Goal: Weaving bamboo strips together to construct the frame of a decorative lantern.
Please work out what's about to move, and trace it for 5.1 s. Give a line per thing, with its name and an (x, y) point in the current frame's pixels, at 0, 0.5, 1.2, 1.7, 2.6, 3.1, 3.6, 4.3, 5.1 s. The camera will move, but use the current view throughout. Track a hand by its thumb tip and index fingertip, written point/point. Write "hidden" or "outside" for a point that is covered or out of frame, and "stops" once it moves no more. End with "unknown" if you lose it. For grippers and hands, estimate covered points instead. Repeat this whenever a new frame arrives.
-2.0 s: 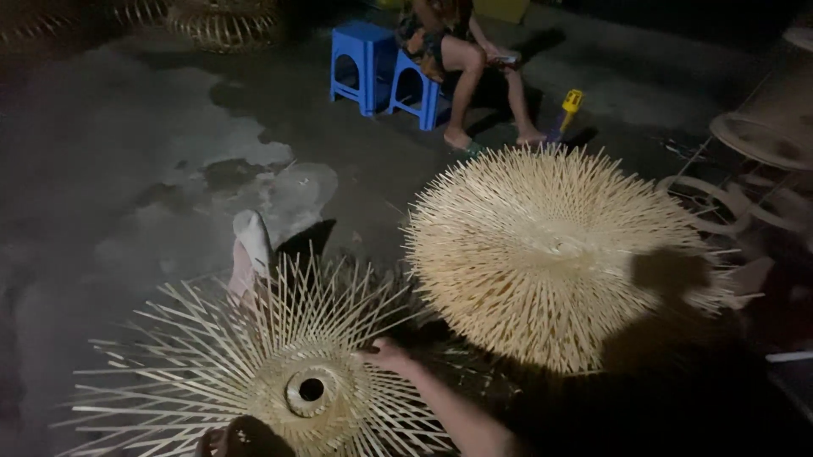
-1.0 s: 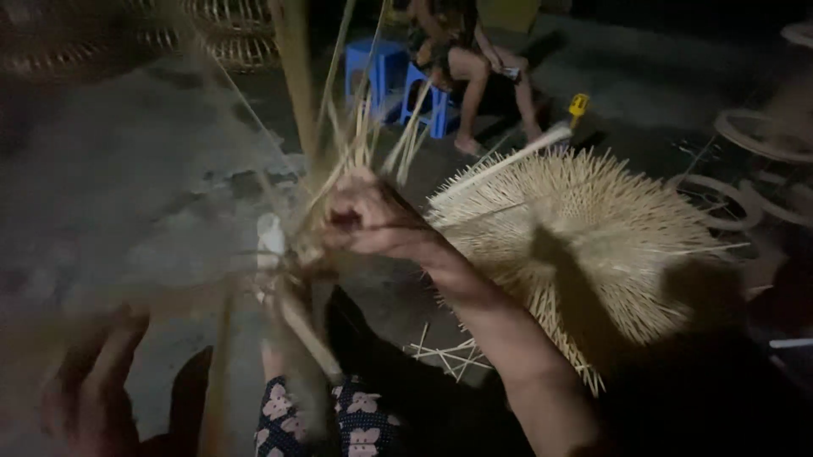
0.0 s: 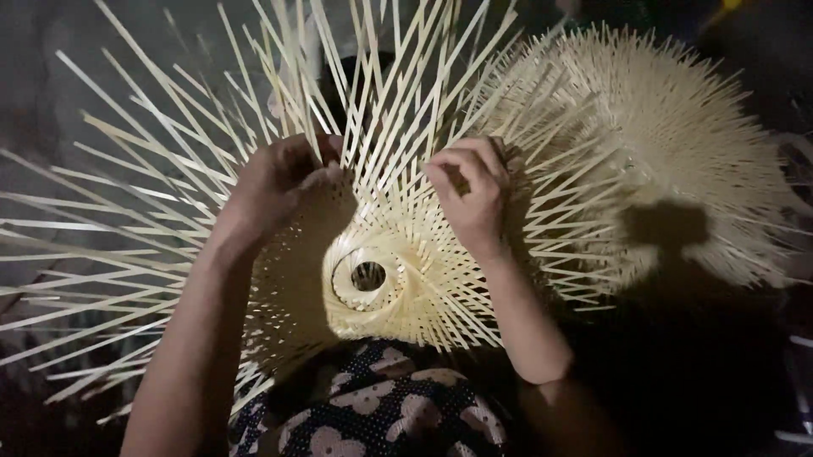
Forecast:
partly woven bamboo lantern frame: (366, 254) (368, 270) (377, 282) (389, 288) (399, 287) (382, 273) (383, 279) (385, 285) (394, 277)
left hand: (334, 171)/(344, 151) (362, 193)/(364, 171) (370, 211)/(372, 202) (382, 225)/(376, 221) (350, 213)/(351, 167) (366, 209)/(339, 216) (380, 217)/(370, 195) (388, 205)/(389, 152) (389, 209)/(382, 215)
right hand: (428, 159)/(444, 159) (403, 159)/(408, 141) (387, 176)/(401, 174) (393, 192)/(399, 191) (412, 192)/(417, 187) (411, 178)/(429, 178) (417, 170)/(412, 170) (422, 183)/(420, 184) (445, 157)/(453, 155)

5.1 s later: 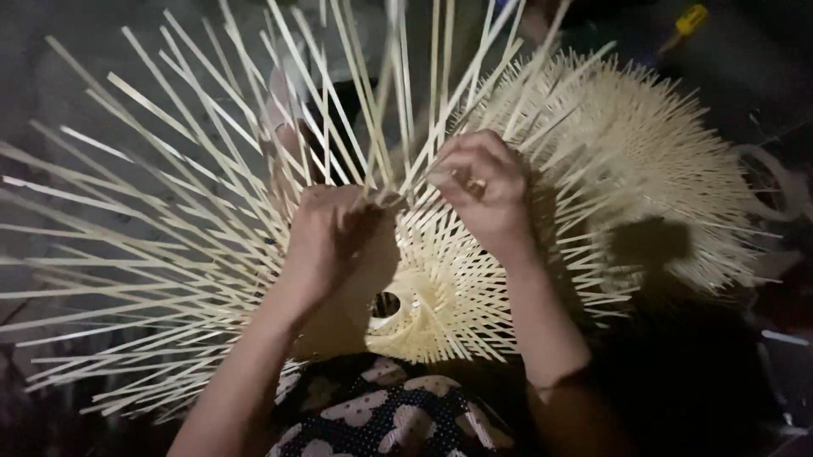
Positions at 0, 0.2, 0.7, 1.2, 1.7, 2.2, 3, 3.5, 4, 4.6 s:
left hand: (376, 220)/(370, 225) (386, 225)/(392, 221) (386, 226)/(392, 225) (363, 202)/(365, 210) (375, 230)/(389, 219) (369, 232)/(372, 199) (377, 228)/(377, 220) (400, 234)/(404, 212) (406, 237)/(413, 224) (366, 217)/(368, 223)
right hand: (431, 168)/(438, 167) (405, 178)/(413, 168) (392, 173)/(400, 154) (396, 194)/(397, 191) (408, 161)/(417, 154) (400, 184)/(407, 176) (403, 150)/(414, 101) (400, 174)/(407, 162) (389, 187)/(399, 166) (403, 166)/(405, 165)

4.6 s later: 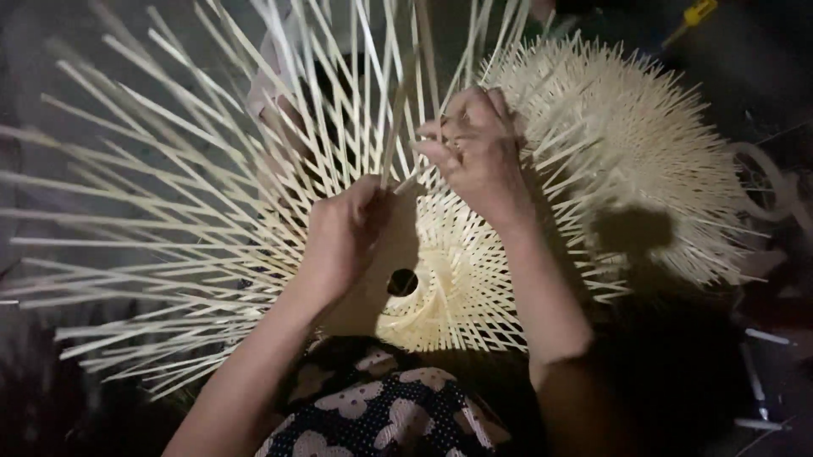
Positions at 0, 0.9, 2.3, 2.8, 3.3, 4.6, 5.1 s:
partly woven bamboo lantern frame: (399, 261) (392, 258) (353, 242) (353, 234) (353, 243) stops
left hand: (379, 200)/(381, 207) (366, 194)/(355, 190) (363, 196)/(370, 185) (369, 182)/(372, 173) (380, 184)/(384, 174) (359, 190)/(367, 187) (371, 186)/(367, 189)
right hand: (421, 150)/(423, 150) (418, 134)/(431, 144) (412, 144)/(417, 139) (438, 131)/(452, 105) (411, 131)/(422, 99) (415, 137)/(421, 135) (424, 135)/(471, 118)

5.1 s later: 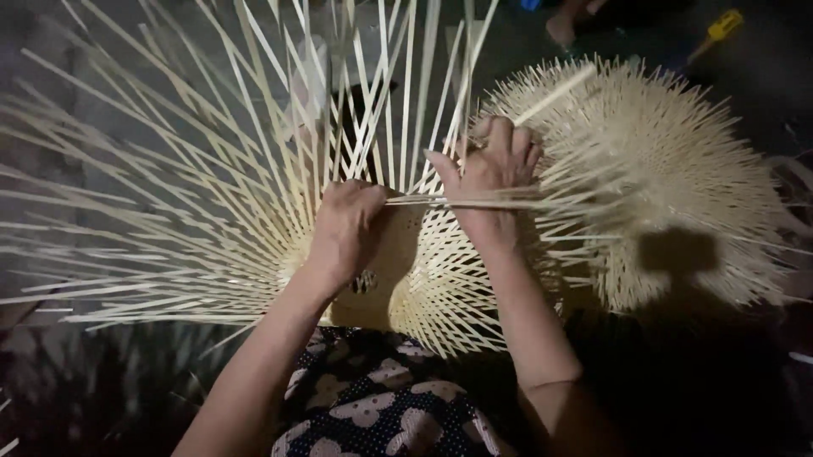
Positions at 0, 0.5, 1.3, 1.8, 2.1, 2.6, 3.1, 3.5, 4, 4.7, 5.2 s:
left hand: (383, 209)/(379, 212) (386, 208)/(386, 202) (392, 210)/(396, 201) (374, 189)/(376, 194) (369, 174)/(360, 142) (371, 194)/(363, 197) (388, 209)/(399, 207) (386, 214)/(380, 218) (384, 201)/(377, 207) (388, 209)/(394, 200) (384, 192)/(366, 195)
right hand: (433, 157)/(479, 140) (426, 139)/(420, 125) (419, 172)/(426, 164) (428, 156)/(445, 156) (436, 161)/(451, 157) (422, 154)/(436, 141) (418, 167)/(433, 168) (414, 175)/(418, 168) (440, 147)/(458, 121) (412, 183)/(412, 136) (408, 188)/(416, 172)

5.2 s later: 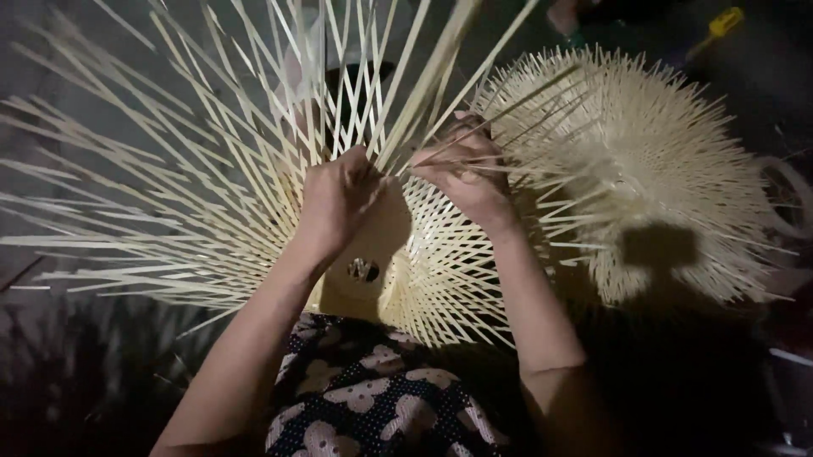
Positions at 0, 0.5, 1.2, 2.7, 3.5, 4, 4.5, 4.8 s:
partly woven bamboo lantern frame: (363, 251) (366, 245) (361, 254) (366, 259) (361, 283) (369, 290) (367, 298) (362, 298)
left hand: (386, 180)/(367, 183) (382, 180)/(373, 192) (390, 189)/(388, 195) (389, 204)/(395, 193) (372, 232)/(386, 227) (374, 238)/(387, 220) (359, 240)/(360, 238) (350, 225)/(347, 224)
right hand: (410, 177)/(419, 160) (418, 138)/(433, 136) (394, 153)/(396, 147) (399, 163)/(406, 136) (385, 175)/(381, 158) (383, 179)/(380, 176) (386, 210)/(386, 198) (381, 204)/(385, 201)

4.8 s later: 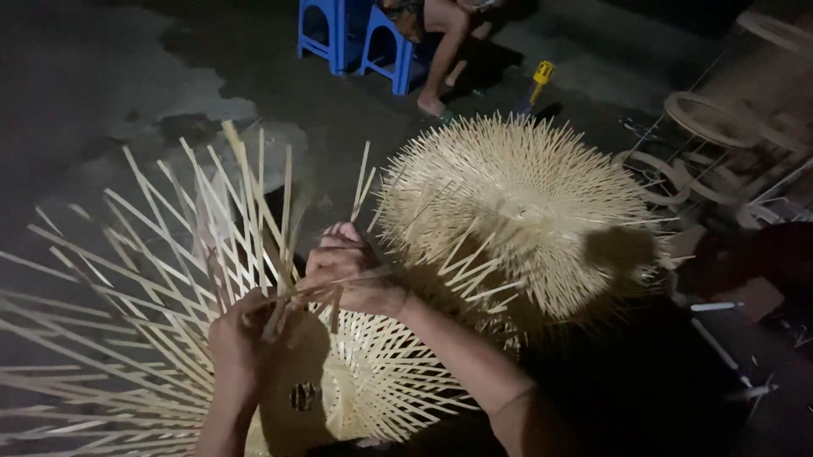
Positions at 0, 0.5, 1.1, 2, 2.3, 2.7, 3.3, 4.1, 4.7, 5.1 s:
partly woven bamboo lantern frame: (305, 378) (305, 380) (304, 376) (308, 378) (308, 382) (308, 384) (287, 323) (293, 367) (297, 357) (286, 376)
left hand: (277, 309)/(275, 309) (279, 317)/(271, 326) (287, 314)/(273, 315) (285, 322)/(282, 301) (276, 309)/(253, 305) (278, 319)/(268, 315) (239, 271)/(232, 263) (239, 313)/(237, 311) unknown
right hand: (301, 281)/(304, 277) (300, 300)/(304, 292) (312, 315)/(285, 298) (306, 259)/(315, 251) (313, 269)/(333, 269) (311, 274)/(334, 271) (290, 218)/(290, 201) (306, 270)/(305, 252) (311, 292)/(304, 272) (311, 313)/(337, 280)

